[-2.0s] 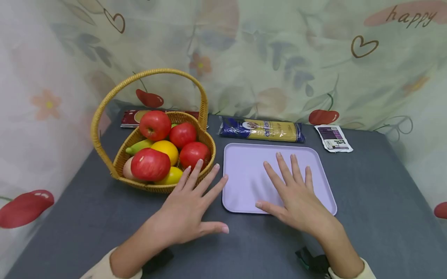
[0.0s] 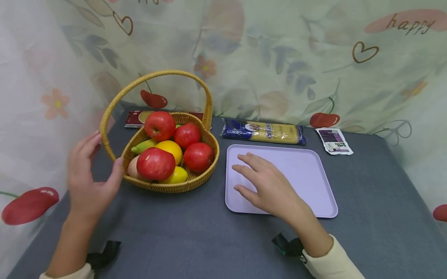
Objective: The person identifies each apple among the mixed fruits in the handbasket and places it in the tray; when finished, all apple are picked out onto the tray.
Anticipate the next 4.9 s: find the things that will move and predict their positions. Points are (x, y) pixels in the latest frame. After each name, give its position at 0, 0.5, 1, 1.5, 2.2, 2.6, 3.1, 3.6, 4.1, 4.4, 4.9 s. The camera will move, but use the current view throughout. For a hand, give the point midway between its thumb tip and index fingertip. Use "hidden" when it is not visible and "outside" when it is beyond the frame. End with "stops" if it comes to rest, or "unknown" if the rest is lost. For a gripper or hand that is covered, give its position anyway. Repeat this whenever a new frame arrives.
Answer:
red apple: (156, 164) (156, 164) (156, 164) (156, 164) (156, 164) (156, 164) (154, 162) (164, 156) (168, 154) (172, 150) (177, 150)
left hand: (116, 147) (118, 151) (124, 157) (126, 160) stops
right hand: (234, 177) (228, 178) (211, 183) (187, 182) (160, 169) (153, 168) (159, 160) (169, 159) (172, 156) (175, 152) (180, 148)

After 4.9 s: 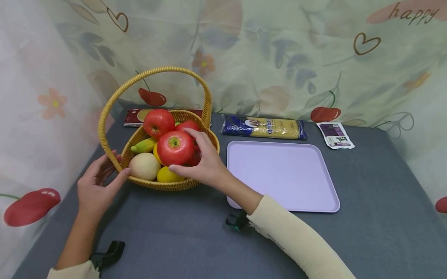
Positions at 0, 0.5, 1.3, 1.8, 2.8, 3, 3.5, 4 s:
red apple: (176, 149) (183, 150) (201, 145) (221, 139) (241, 143) stops
right hand: (180, 147) (185, 148) (202, 143) (221, 139) (240, 142) stops

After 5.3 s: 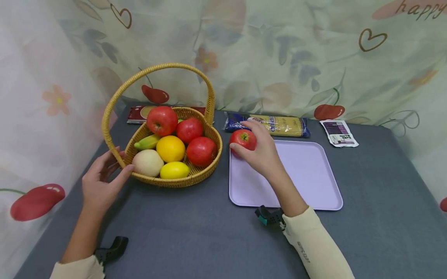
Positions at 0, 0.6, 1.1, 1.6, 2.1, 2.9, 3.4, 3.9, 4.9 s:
right hand: (235, 135) (198, 132) (180, 122) (169, 122) (163, 116) (163, 118) (165, 119) (168, 120) (173, 123)

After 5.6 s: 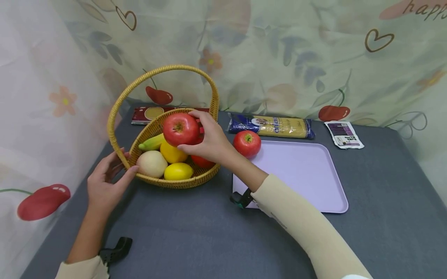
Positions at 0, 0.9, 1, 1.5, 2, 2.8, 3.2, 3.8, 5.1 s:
red apple: (181, 130) (202, 134) (207, 133) (223, 129) (252, 126) (274, 132) (276, 136) (276, 142) (275, 146)
right hand: (185, 130) (207, 134) (210, 133) (227, 130) (255, 128) (276, 132) (277, 135) (278, 141) (276, 144)

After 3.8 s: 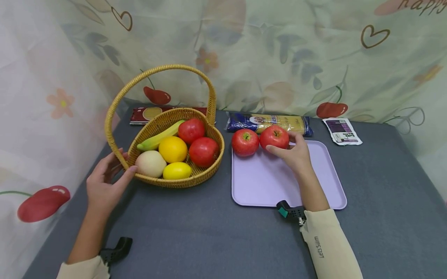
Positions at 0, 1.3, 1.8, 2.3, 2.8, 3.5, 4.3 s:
red apple: (204, 152) (204, 152) (204, 152) (204, 152) (204, 152) (200, 152) (194, 148)
right hand: (276, 139) (274, 142) (273, 135) (232, 143) (203, 149) (202, 153) (195, 147)

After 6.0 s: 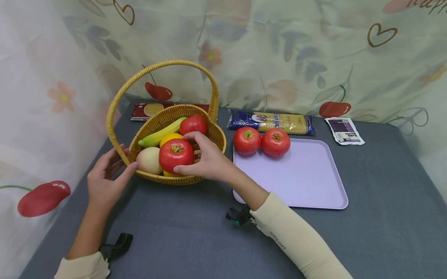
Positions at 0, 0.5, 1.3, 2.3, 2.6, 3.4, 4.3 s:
red apple: (176, 157) (183, 153) (201, 148) (250, 135) (270, 132) (300, 128) (307, 139)
right hand: (181, 153) (188, 149) (206, 145) (255, 133) (272, 129) (304, 125) (311, 134)

